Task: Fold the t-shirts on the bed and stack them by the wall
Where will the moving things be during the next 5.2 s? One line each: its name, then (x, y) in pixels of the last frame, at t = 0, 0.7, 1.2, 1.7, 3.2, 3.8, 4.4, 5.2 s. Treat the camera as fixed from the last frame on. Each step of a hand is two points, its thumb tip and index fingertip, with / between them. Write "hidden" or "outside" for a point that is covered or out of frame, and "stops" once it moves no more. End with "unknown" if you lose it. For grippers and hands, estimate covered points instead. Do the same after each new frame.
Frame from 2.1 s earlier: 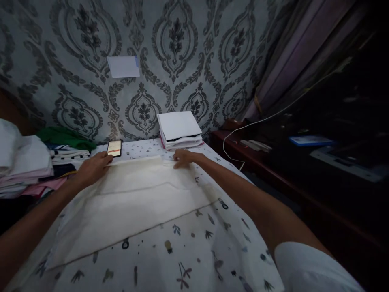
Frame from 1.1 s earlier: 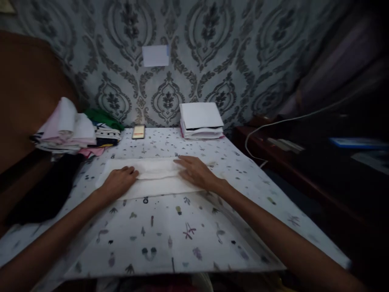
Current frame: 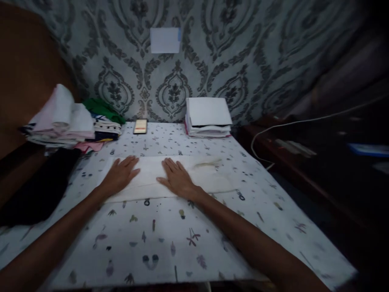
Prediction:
cream white t-shirt: (163, 177) (169, 178) (167, 179) (166, 176) (150, 177) (145, 178) (146, 176) (150, 176)
left hand: (138, 169)/(139, 160) (138, 169)/(138, 159) (197, 156)/(201, 154) (223, 152)/(220, 149) (166, 159)/(167, 152) (182, 156)/(175, 157) (180, 171)/(175, 153) (164, 196)/(169, 163)
right hand: (156, 178)/(162, 163) (206, 165)/(207, 158) (235, 181)/(238, 187) (235, 176)/(243, 179) (162, 197)/(156, 182) (174, 185)/(174, 172) (169, 190)/(167, 176) (184, 180)/(187, 181)

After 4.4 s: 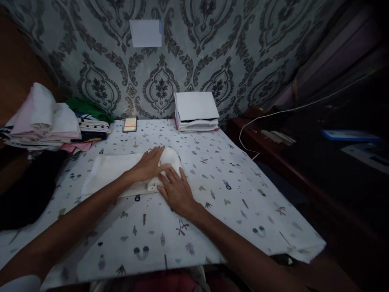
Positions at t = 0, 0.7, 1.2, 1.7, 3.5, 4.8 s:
cream white t-shirt: (135, 174) (134, 175) (101, 168) (89, 177) (115, 173) (226, 137)
left hand: (168, 166)/(164, 149) (153, 192)/(158, 159) (133, 184)/(135, 173) (96, 165)/(96, 163) (108, 165)/(99, 153) (216, 142)/(209, 131)
right hand: (158, 186)/(156, 172) (172, 175)/(175, 176) (114, 172)/(119, 168) (88, 191)/(80, 184) (130, 171)/(135, 163) (238, 138)/(237, 132)

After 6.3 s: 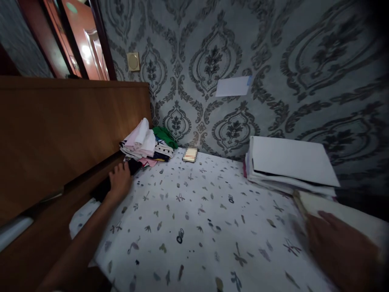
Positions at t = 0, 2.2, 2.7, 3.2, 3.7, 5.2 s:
black t-shirt: (112, 180) (167, 217) (196, 227) (195, 236) (237, 165) (195, 202)
left hand: (131, 175)/(131, 166) (137, 183)/(133, 185) (148, 186)/(144, 188) (202, 197)/(205, 189) (170, 106)/(168, 110) (180, 127)/(178, 123)

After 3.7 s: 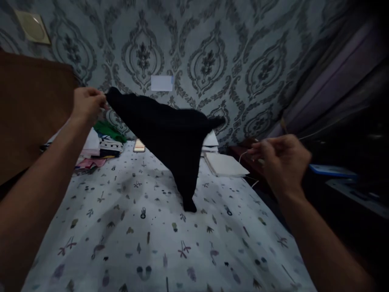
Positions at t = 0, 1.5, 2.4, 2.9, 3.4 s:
black t-shirt: (173, 142) (149, 176) (182, 166) (169, 186) (158, 203)
left hand: (109, 95)/(107, 99) (124, 116)/(121, 112) unknown
right hand: (258, 138)/(263, 145) (216, 172)/(214, 168) (241, 105)/(237, 112) unknown

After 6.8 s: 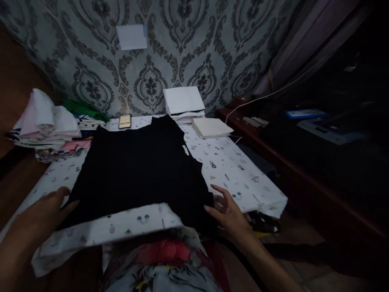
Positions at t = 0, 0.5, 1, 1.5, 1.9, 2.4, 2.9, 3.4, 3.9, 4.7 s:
left hand: (78, 197)/(71, 199) (170, 186)/(179, 177) (168, 201)/(183, 194) (171, 207)/(183, 199) (147, 151)/(148, 143) (113, 138)/(111, 133) (138, 138)/(139, 133) (130, 134)/(130, 130) (120, 151)/(117, 144) (127, 174)/(126, 162)
right hand: (203, 202)/(209, 186) (204, 220)/(199, 210) (206, 220)/(208, 217) (202, 206)/(195, 206) (150, 147)/(149, 142) (168, 130)/(169, 126) (146, 136)/(143, 132) (158, 122)/(156, 119) (151, 143)/(151, 137) (159, 164)/(160, 154)

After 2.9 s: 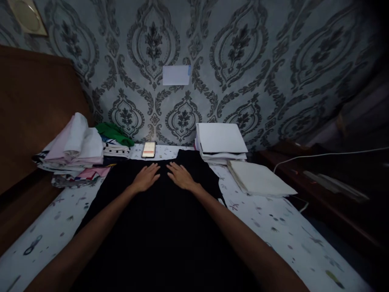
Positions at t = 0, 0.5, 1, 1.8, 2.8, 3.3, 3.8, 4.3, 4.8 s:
black t-shirt: (161, 219) (163, 215) (154, 223) (161, 223) (161, 233) (165, 230) (167, 228) (161, 218) (161, 213)
left hand: (159, 174)/(161, 167) (150, 167)/(152, 160) (136, 189)/(135, 177) (139, 234)/(140, 210) outside/(164, 268) outside/(118, 257) (130, 243)/(140, 215) (147, 175)/(147, 166) (132, 164)/(134, 159)
right hand: (169, 173)/(166, 166) (184, 157)/(182, 152) (173, 186)/(174, 176) (184, 228)/(185, 206) outside unknown

